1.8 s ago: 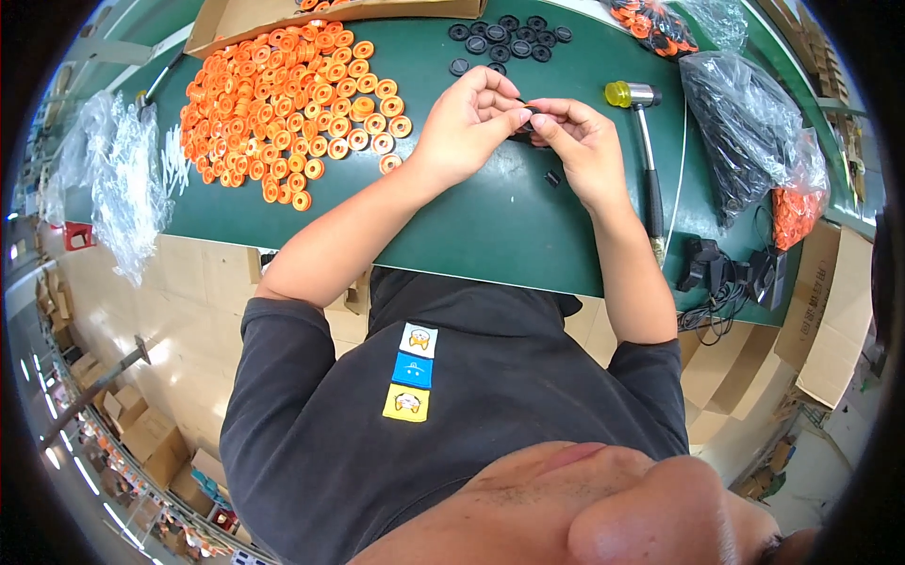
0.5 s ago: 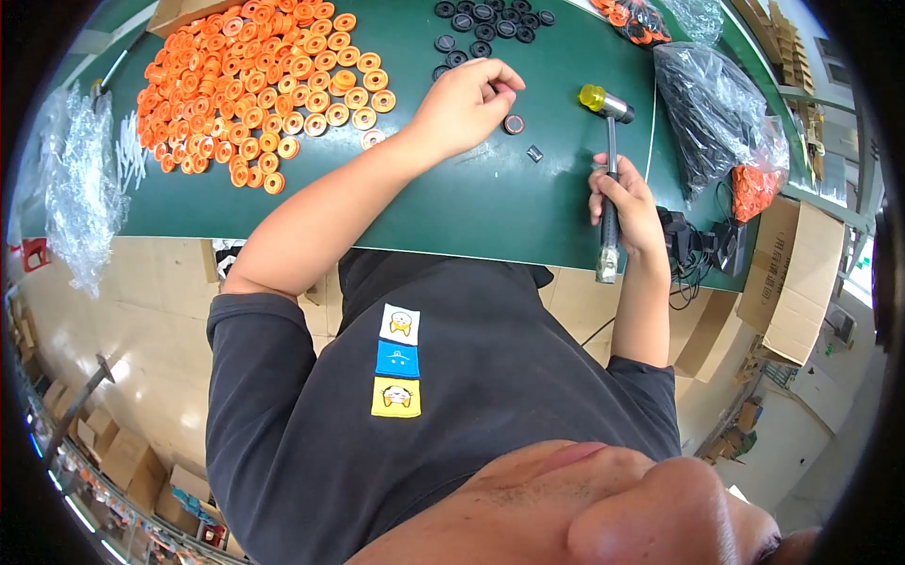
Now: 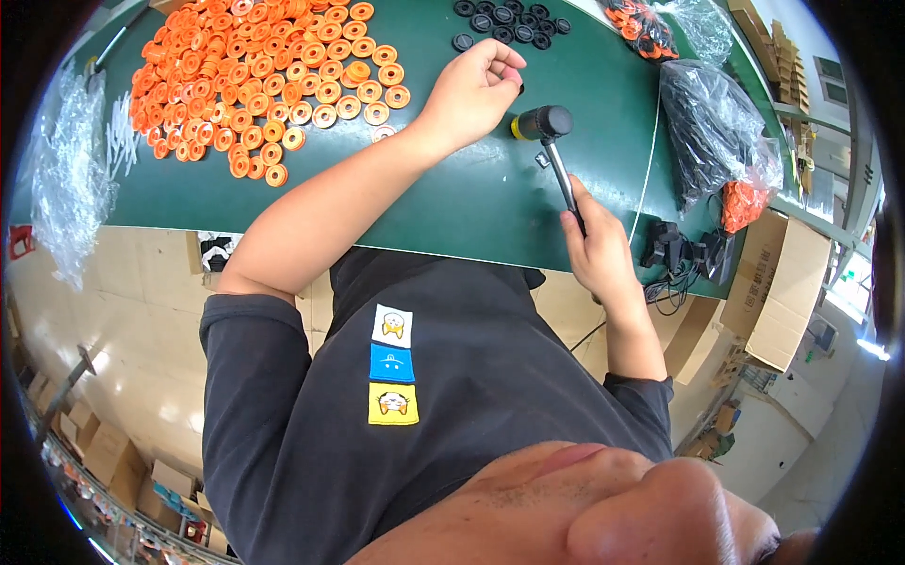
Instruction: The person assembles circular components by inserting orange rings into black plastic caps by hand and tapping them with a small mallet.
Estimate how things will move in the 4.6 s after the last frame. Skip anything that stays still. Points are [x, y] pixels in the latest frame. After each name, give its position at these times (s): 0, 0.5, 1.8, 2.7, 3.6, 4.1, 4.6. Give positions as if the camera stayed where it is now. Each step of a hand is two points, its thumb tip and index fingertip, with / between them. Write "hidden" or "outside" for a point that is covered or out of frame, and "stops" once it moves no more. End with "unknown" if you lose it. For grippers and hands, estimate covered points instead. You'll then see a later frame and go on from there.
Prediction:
small mallet with yellow and black head: [561, 175] [569, 167] [628, 145] stops
black cap with orange ring inserted: [519, 125] [519, 125] [477, 27] hidden hidden hidden hidden
orange plastic ring: hidden hidden hidden [512, 65] [520, 93] [523, 99] [521, 102]
left hand: [515, 83]/[518, 68] [519, 80]/[520, 64] [491, 38]/[494, 21] [516, 67]/[519, 52] [516, 96]/[529, 80] [516, 94]/[525, 87] [509, 98]/[520, 87]
right hand: [569, 217]/[572, 179] [570, 211]/[574, 174] [500, 106]/[497, 78] [514, 107]/[523, 78] [527, 112]/[536, 81] [524, 115]/[536, 90] [523, 118]/[535, 94]

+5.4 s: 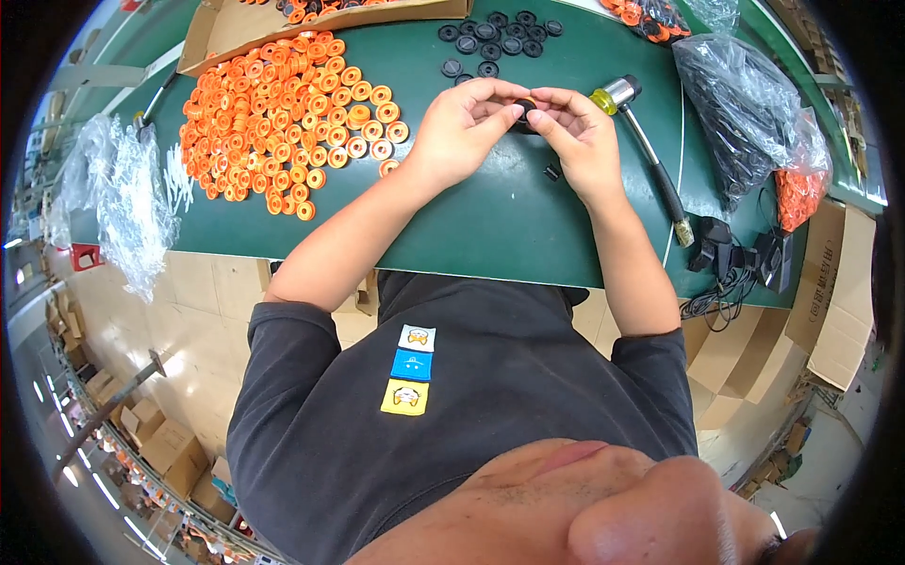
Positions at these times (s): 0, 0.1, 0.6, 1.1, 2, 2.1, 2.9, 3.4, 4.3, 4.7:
small mallet with yellow and black head: [643, 143] [643, 143] [643, 143] [643, 143] [578, 181] [573, 182] [576, 194] [615, 170] [643, 135] [643, 135]
black plastic cap: [523, 109] [524, 109] [524, 112] [530, 129] hidden hidden [523, 144] [527, 142] outside hidden
orange plastic ring: [525, 105] [524, 105] [524, 109] [533, 131] hidden hidden hidden [528, 145] outside hidden
black plastic cap: [444, 90] [444, 90] [444, 90] [444, 90] [444, 90] [444, 90] [444, 90] [444, 90] [444, 90] [466, 122]
left hand: [519, 113]/[525, 97] [519, 114]/[526, 97] [518, 111]/[522, 102] [524, 123]/[529, 115] [515, 100]/[520, 92] [515, 100]/[520, 91] [509, 100]/[516, 89] [528, 151]/[542, 105] outside outside
right hand: [528, 117]/[529, 96] [526, 115]/[525, 98] [527, 117]/[523, 105] [563, 109]/[569, 90] [597, 228]/[594, 172] [594, 229]/[590, 172] [590, 238]/[586, 184] [610, 203]/[617, 164] [485, 151]/[476, 117] [474, 164]/[457, 131]

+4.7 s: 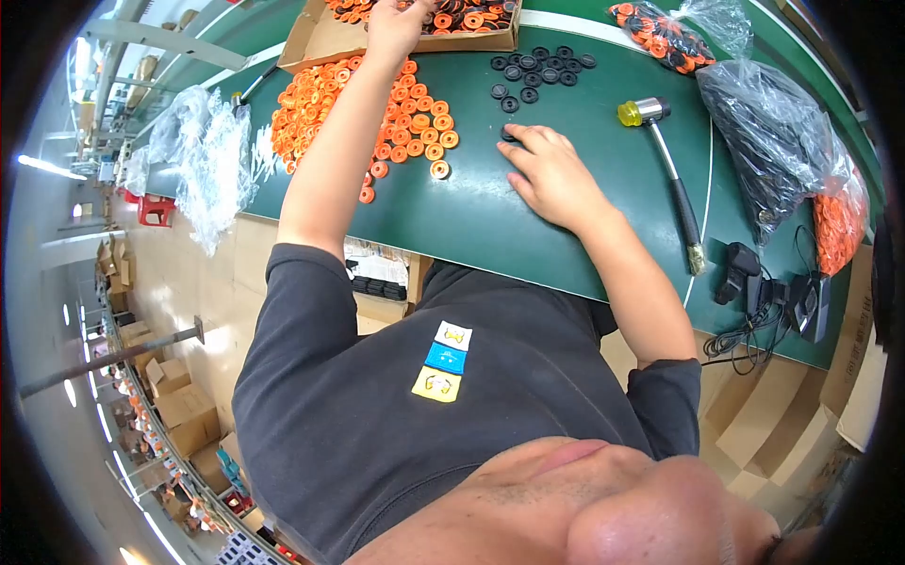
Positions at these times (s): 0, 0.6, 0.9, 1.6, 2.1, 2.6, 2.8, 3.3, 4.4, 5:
black plastic cap: [509, 134] [535, 138] [551, 124] [542, 109] [545, 115] [548, 120] stops
orange plastic ring: hidden [468, 87] [537, 97] [559, 127] [559, 132] [558, 133] [556, 134] [553, 133] [555, 136] hidden
left hand: [433, 2]/outside [470, 91]/[472, 80] [541, 97]/[541, 87] [553, 133]/[568, 116] [551, 138]/[569, 122] [548, 137]/[565, 123] [548, 138]/[565, 124] [544, 134]/[563, 120] [544, 136]/[562, 123] [553, 125]/[563, 120]
right hand: [518, 176]/[506, 146] [546, 157]/[539, 139] [558, 144]/[555, 119] [562, 139]/[563, 112] [561, 141]/[563, 115] [559, 146]/[562, 121] stops

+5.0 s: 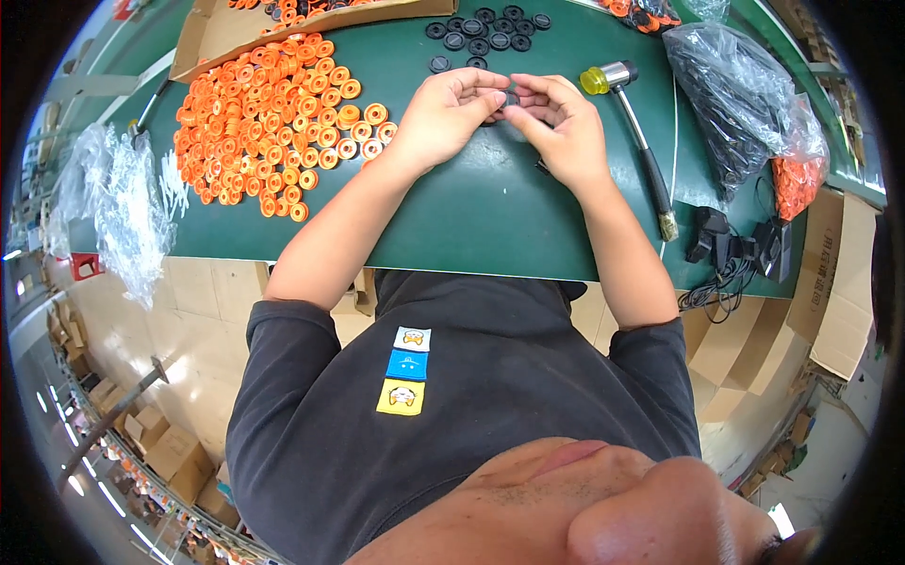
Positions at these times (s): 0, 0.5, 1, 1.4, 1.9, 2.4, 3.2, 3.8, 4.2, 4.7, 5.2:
small mallet with yellow and black head: [638, 130] [638, 130] [638, 130] [638, 130] [638, 130] [638, 130] [622, 157] [568, 167] [589, 155] [575, 163] [622, 155]
black plastic cap: [509, 99] [511, 97] [511, 100] [513, 103] [512, 100] [513, 103] [508, 132] stops
orange plastic ring: hidden hidden hidden hidden [513, 103] [511, 115] [508, 135] stops
left hand: [502, 97]/[510, 88] [503, 96]/[505, 82] [505, 96]/[508, 88] [506, 96]/[509, 89] [506, 94]/[509, 86] [512, 97]/[509, 86] [505, 87]/[509, 83] [499, 83]/[506, 78] [498, 81]/[504, 71] [498, 85]/[506, 70] [503, 140]/[513, 112]
right hand: [506, 113]/[509, 82] [510, 101]/[507, 88] [509, 103]/[507, 94] [518, 98]/[509, 94] [529, 91]/[512, 87] [520, 98]/[516, 91] [614, 186]/[608, 162] [579, 213]/[576, 169] [594, 205]/[592, 160] [584, 214]/[580, 168] [617, 193]/[621, 159]

